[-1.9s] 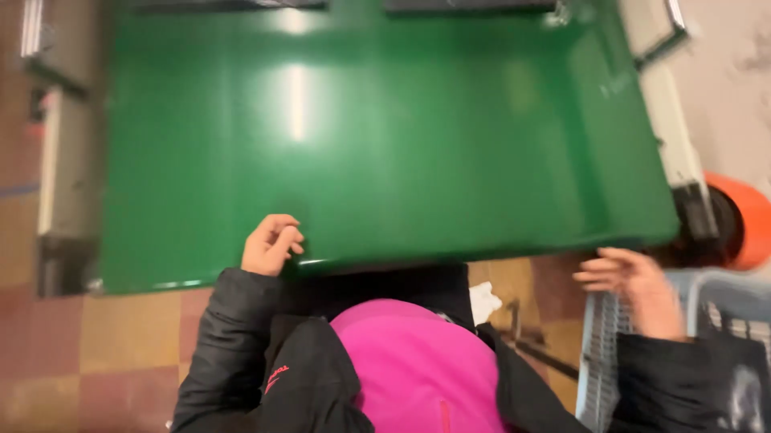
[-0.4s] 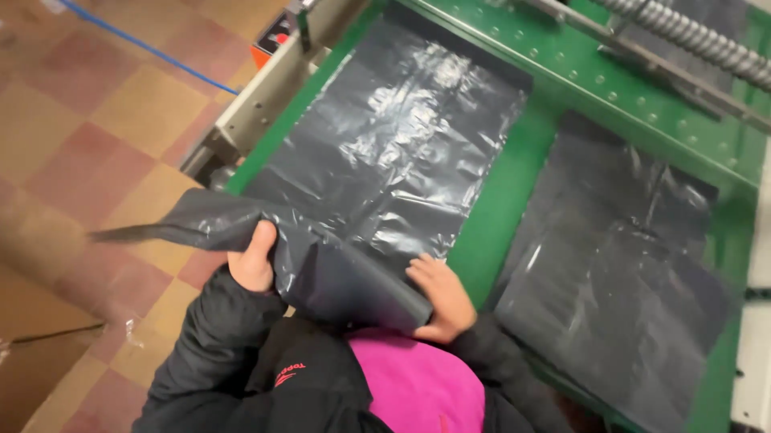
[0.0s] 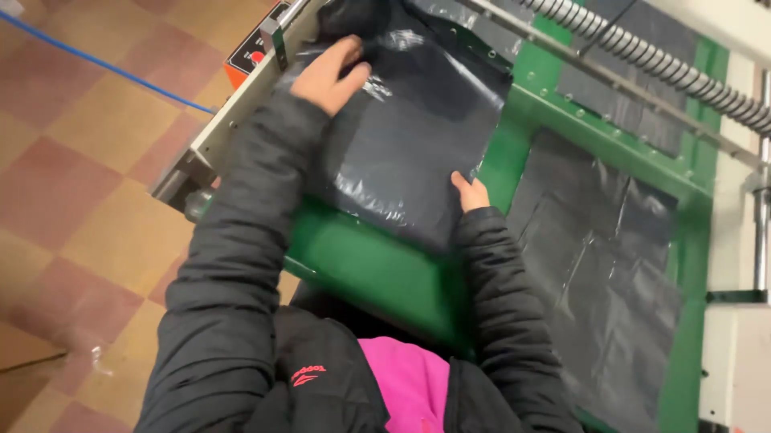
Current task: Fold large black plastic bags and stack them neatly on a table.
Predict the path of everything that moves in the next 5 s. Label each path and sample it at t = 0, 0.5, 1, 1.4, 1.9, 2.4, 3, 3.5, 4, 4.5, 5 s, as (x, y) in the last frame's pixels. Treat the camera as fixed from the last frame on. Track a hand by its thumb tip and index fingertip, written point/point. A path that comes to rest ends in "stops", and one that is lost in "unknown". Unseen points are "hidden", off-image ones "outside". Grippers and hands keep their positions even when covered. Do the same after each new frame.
black plastic bag: (404, 132) (399, 145) (419, 173) (415, 166) (411, 182) (407, 189) (348, 210) (313, 222) (370, 217) (348, 206) (348, 206)
black plastic bag: (596, 271) (596, 271) (596, 271) (596, 271) (596, 271) (596, 271) (596, 271) (596, 271) (596, 271) (596, 271) (627, 248)
left hand: (357, 72)/(349, 44) (270, 175)/(259, 177) (280, 221)/(269, 218) (341, 121)/(320, 107) (346, 137)/(337, 119) (315, 87)/(365, 119) (265, 239)/(261, 198) (259, 286)/(258, 279) (308, 193)/(301, 179) (509, 186)/(527, 148) (589, 163)/(598, 143)
right hand: (454, 174)/(450, 174) (454, 256)/(446, 243) (480, 285)/(474, 281) (509, 178)/(521, 171) (490, 134)/(511, 109) (489, 158)/(497, 149) (420, 282)/(413, 264) (288, 302)/(282, 273) (417, 277)/(405, 269) (661, 346)/(666, 336) (707, 303)/(725, 288)

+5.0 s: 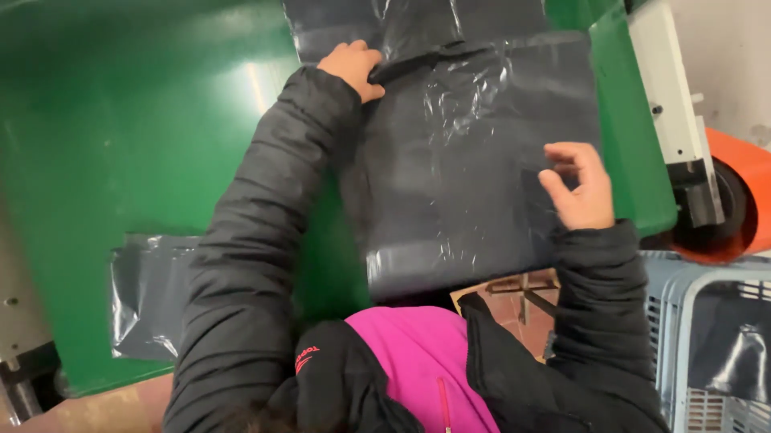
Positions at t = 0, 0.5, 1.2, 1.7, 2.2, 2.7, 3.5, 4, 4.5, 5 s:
black plastic bag: (157, 295) (157, 295) (157, 295) (157, 295) (157, 295) (157, 295) (157, 295) (157, 295) (157, 295) (180, 309)
black plastic bag: (470, 150) (428, 95) (435, 115) (445, 169) (463, 183) (469, 209) (502, 231) (156, 252) (137, 277) (164, 303)
left hand: (380, 91)/(376, 65) (310, 4)/outside (437, 131)/(431, 100) (303, 142)/(334, 138) (399, 269)/(398, 246) (428, 181)/(422, 221) (407, 264)/(394, 247) (105, 232)/(83, 226) (167, 238)/(117, 228) (180, 247)/(163, 236)
right hand: (544, 174)/(551, 150) (513, 10)/outside unknown

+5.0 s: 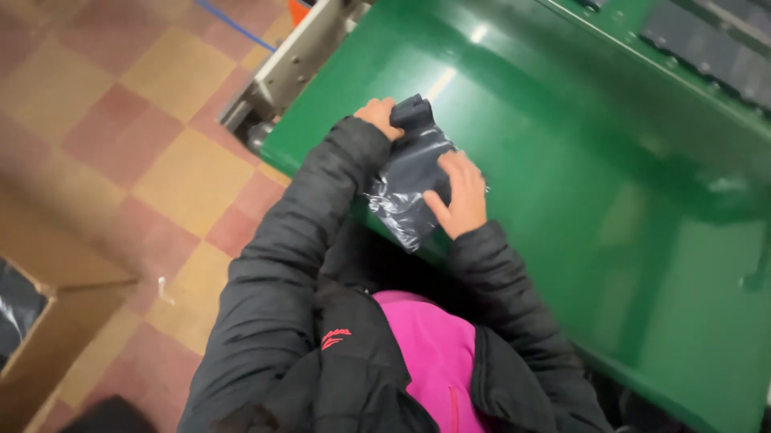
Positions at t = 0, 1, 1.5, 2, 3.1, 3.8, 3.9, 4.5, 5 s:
black plastic bag: (412, 186) outside outside hidden hidden hidden hidden hidden hidden
black plastic bag: (416, 174) outside outside outside hidden hidden hidden hidden hidden
black plastic bag: hidden hidden hidden (355, 224) (482, 108) (489, 119) (481, 123) (477, 146) (455, 161)
black plastic bag: (711, 42) hidden hidden (565, 365) (685, 278) stops
left hand: (406, 135)/(397, 115) (558, 397)/(577, 393) (468, 348)/(458, 341) (282, 322)/(317, 304) (368, 111)/(341, 81) (358, 141)/(346, 133) (357, 136)/(346, 128) (422, 144)/(416, 116) (505, 140)/(501, 133)
right hand: (426, 196)/(442, 161) outside outside outside (518, 215)/(523, 205) (597, 126)/(596, 142) (593, 110)/(598, 121) (573, 104)/(604, 83) (575, 82)/(590, 65)

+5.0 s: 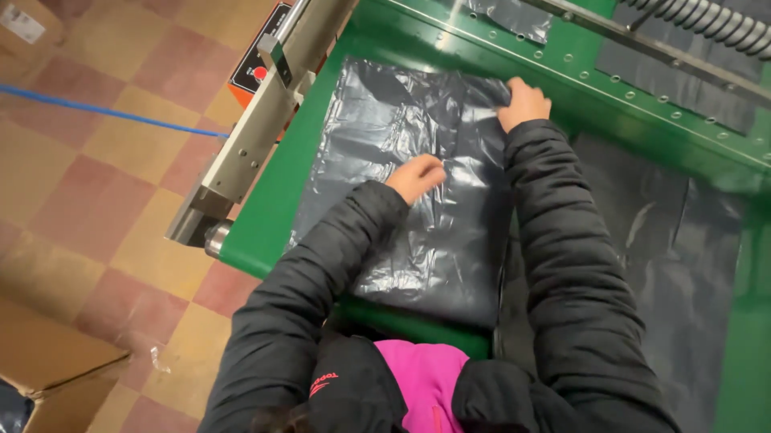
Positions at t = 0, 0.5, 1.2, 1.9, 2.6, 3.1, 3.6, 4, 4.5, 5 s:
black plastic bag: (416, 198) (367, 206) (344, 224) (374, 227) (261, 213) stops
black plastic bag: (663, 271) (663, 271) (663, 271) (663, 271) (531, 274) (521, 233) (491, 170) (503, 175) (521, 202) (518, 227)
left hand: (441, 179)/(439, 172) (252, 109)/(288, 114) (238, 295)/(236, 293) (311, 215)/(304, 209) (433, 240)/(431, 206) (460, 228)/(472, 214) (438, 103)/(430, 97) (459, 109)/(461, 92) (486, 195)/(511, 158) (457, 215)/(459, 196)
right hand: (500, 109)/(510, 91) (438, 288)/(434, 285) (284, 321)/(279, 275) (408, 273)/(383, 264) (496, 282)/(507, 248) (591, 218)/(590, 194) (611, 58)/(610, 47) (593, 61)/(611, 28) (640, 181)/(640, 174) (612, 302)/(609, 294)

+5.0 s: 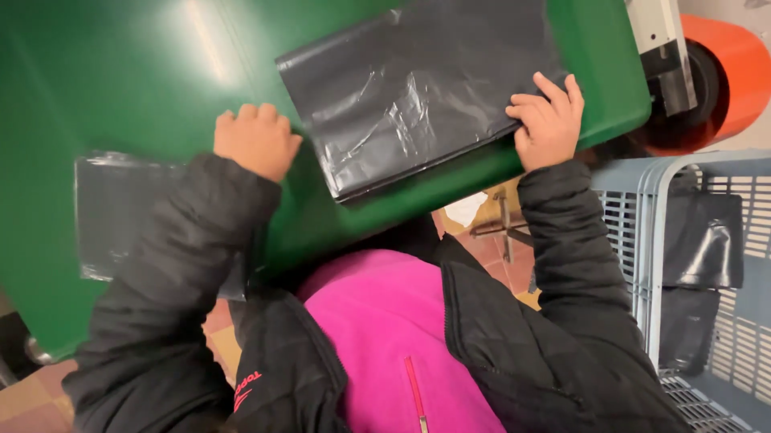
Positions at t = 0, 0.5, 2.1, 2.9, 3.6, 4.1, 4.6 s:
black plastic bag: (127, 214) (127, 214) (127, 214) (192, 256) (550, 287) (721, 302) hidden
black plastic bag: (422, 96) (430, 111) (184, 153) (196, 242) (559, 276) (713, 291) hidden
left hand: (308, 147)/(294, 125) (412, 212)/(408, 203) (70, 134)/(52, 122) (148, 223)/(131, 208) (429, 245)/(444, 240) (385, 230)/(387, 229) (363, 264)/(364, 258)
right hand: (525, 118)/(515, 113) (433, 211)/(416, 188) (235, 181)/(231, 153) (193, 237)/(186, 161) unknown

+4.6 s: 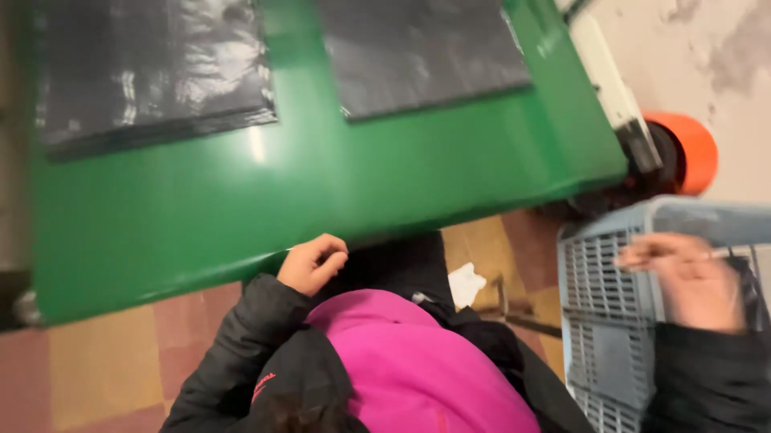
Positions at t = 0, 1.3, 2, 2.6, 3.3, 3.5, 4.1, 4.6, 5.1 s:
black plastic bag: (157, 70) outside outside outside (287, 79) (272, 77) (208, 87) (156, 101) (148, 126)
black plastic bag: (422, 51) outside (437, 57) stops
left hand: (340, 253)/(341, 249) outside (123, 82)/(113, 82) (94, 84)/(70, 74) (232, 41)/(213, 10) (216, 29)/(209, 13) outside/(49, 28) (68, 210)/(55, 199) outside/(43, 121)
right hand: (656, 264)/(643, 256) outside (359, 8)/outside (368, 29)/outside outside outside (311, 81)/(293, 74) (170, 189)/(116, 137) (201, 171)/(198, 179)

